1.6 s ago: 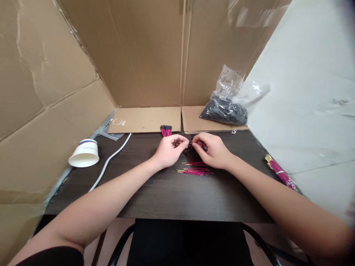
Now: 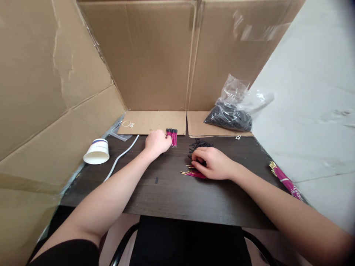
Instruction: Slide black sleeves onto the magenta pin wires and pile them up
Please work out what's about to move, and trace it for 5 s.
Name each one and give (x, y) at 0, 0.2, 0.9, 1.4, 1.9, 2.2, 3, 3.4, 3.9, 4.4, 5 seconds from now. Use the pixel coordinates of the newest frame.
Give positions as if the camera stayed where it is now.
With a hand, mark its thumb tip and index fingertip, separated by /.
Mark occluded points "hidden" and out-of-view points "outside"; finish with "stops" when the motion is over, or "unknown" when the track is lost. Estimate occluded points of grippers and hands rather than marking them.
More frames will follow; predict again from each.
magenta pin wire: (191, 166) (191, 166) (190, 165) (198, 146) (209, 138) (207, 141) (196, 147) (194, 145) (195, 146) stops
left hand: (166, 138)/(165, 143) (168, 138)/(166, 143) (170, 138)/(168, 140) (175, 136)/(171, 136) (193, 153)/(195, 149) (193, 154)/(195, 152) (194, 155)/(193, 153) (194, 155)/(194, 154) (192, 152)/(192, 152) (193, 153)/(193, 154) (194, 150)/(196, 150)
right hand: (195, 164)/(195, 164) (197, 165)/(199, 165) (196, 165)/(200, 168) (202, 146)/(202, 148) (211, 139)/(209, 140) (210, 141)/(207, 143) (202, 146)/(200, 147) (201, 146)/(199, 147) (203, 147)/(200, 148) stops

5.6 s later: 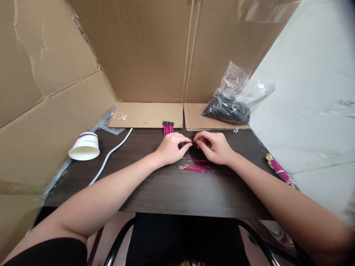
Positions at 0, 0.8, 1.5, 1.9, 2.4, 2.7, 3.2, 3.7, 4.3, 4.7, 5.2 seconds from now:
magenta pin wire: (194, 142) (196, 139) (196, 137) (198, 137) (198, 135) (198, 135) (196, 137) (195, 137) (194, 137) (194, 134) (197, 133)
small black sleeve: hidden hidden hidden (190, 137) (191, 135) (192, 135) (192, 137) (192, 137) (190, 137) (194, 130) (199, 128)
left hand: (192, 145)/(192, 144) (190, 146)/(191, 146) (191, 145)/(193, 145) (189, 136)/(189, 137) (190, 136)/(190, 137) (191, 137)/(190, 136) (192, 138)/(191, 137) (192, 138)/(191, 139) (192, 143)/(190, 134) (190, 142)/(188, 135) (195, 144)/(194, 144)
right hand: (198, 143)/(195, 144) (201, 140)/(201, 141) (201, 138)/(200, 139) (203, 137)/(202, 139) (203, 136)/(203, 139) (203, 136)/(203, 138) (200, 138)/(200, 140) (199, 138)/(200, 140) (199, 136)/(198, 138) (196, 137)/(196, 139) (195, 136)/(195, 137)

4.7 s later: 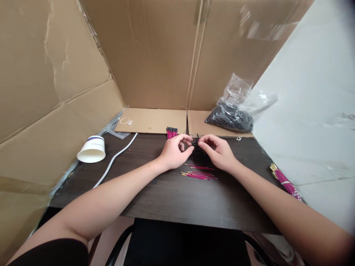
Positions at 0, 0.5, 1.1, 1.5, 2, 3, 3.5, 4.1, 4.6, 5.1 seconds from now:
magenta pin wire: (198, 140) (200, 139) (197, 137) (196, 136) (173, 129) hidden hidden hidden hidden hidden
magenta pin wire: (201, 167) (201, 167) (201, 167) (201, 167) (201, 167) (191, 167) (199, 147) (197, 143) stops
small black sleeve: (197, 136) (203, 134) (199, 130) (199, 130) (175, 124) hidden hidden hidden hidden hidden
left hand: (193, 148)/(192, 141) (198, 150)/(197, 150) (194, 145)/(193, 147) (194, 145)/(191, 146) (173, 138)/(171, 140) (173, 139)/(169, 142) (191, 151)/(193, 149) (190, 151)/(189, 152) (189, 144)/(189, 146) (190, 145)/(191, 146)
right hand: (199, 143)/(200, 145) (199, 142)/(199, 144) (198, 147)/(197, 143) (198, 147)/(197, 144) (197, 154)/(196, 155) (194, 166)/(193, 168) (202, 146)/(202, 147) (201, 143)/(198, 143) (202, 145)/(201, 146) (201, 145)/(201, 147)

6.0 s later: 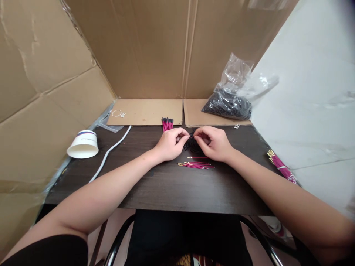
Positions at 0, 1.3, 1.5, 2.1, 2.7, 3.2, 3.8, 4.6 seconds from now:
magenta pin wire: (192, 137) (192, 137) (193, 134) (194, 133) (193, 133) (191, 131) (194, 133) (197, 129)
left hand: (188, 137)/(188, 139) (187, 136)/(188, 138) (184, 134)/(187, 132) (193, 143)/(192, 141) (189, 142)/(187, 145) (189, 138)/(187, 141) (194, 143)/(192, 143) (189, 148)/(190, 148)
right hand: (197, 138)/(196, 138) (196, 138)/(196, 139) (197, 135)/(196, 136) (195, 133)/(194, 136) (201, 127)/(202, 131) (195, 141)/(199, 142) (193, 134)/(195, 138) (196, 130)/(196, 132)

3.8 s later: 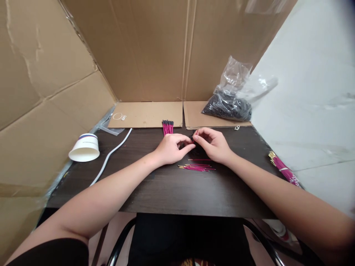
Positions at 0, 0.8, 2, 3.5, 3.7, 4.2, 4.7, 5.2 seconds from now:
small black sleeve: hidden hidden (187, 135) (190, 136) (191, 136) (191, 136) (191, 137) (192, 127)
left hand: (194, 145)/(192, 145) (189, 150)/(190, 150) (185, 138)/(186, 139) (189, 137)/(190, 136) (189, 138)/(190, 137) (189, 138)/(191, 138) (189, 139)/(191, 139) (190, 141)/(191, 136)

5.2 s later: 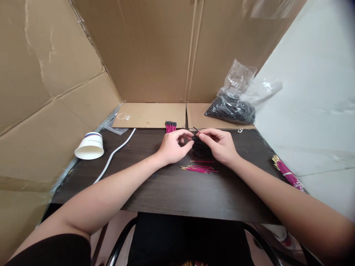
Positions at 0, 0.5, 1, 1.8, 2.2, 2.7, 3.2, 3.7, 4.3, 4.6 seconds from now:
magenta pin wire: (198, 132) (199, 134) (180, 125) (167, 129) (160, 132) hidden hidden hidden hidden hidden
magenta pin wire: (202, 161) (202, 161) (202, 161) (195, 161) (193, 154) (196, 135) stops
small black sleeve: (195, 129) (201, 128) (179, 117) (165, 123) (157, 126) hidden hidden hidden hidden hidden
left hand: (193, 142)/(193, 137) (197, 145)/(196, 145) (181, 135)/(178, 139) (171, 135)/(168, 137) (183, 148)/(183, 148) (162, 132)/(157, 136) (163, 134)/(161, 137) (166, 130)/(165, 134) (185, 150)/(186, 151) (185, 150)/(186, 152)
right hand: (199, 136)/(198, 136) (197, 137)/(194, 139) (199, 138)/(197, 136) (199, 160)/(203, 162) (197, 154)/(200, 156) (200, 138)/(198, 138) (198, 141)/(197, 142) (198, 142)/(196, 143) (200, 136)/(199, 138) (199, 138)/(198, 140)

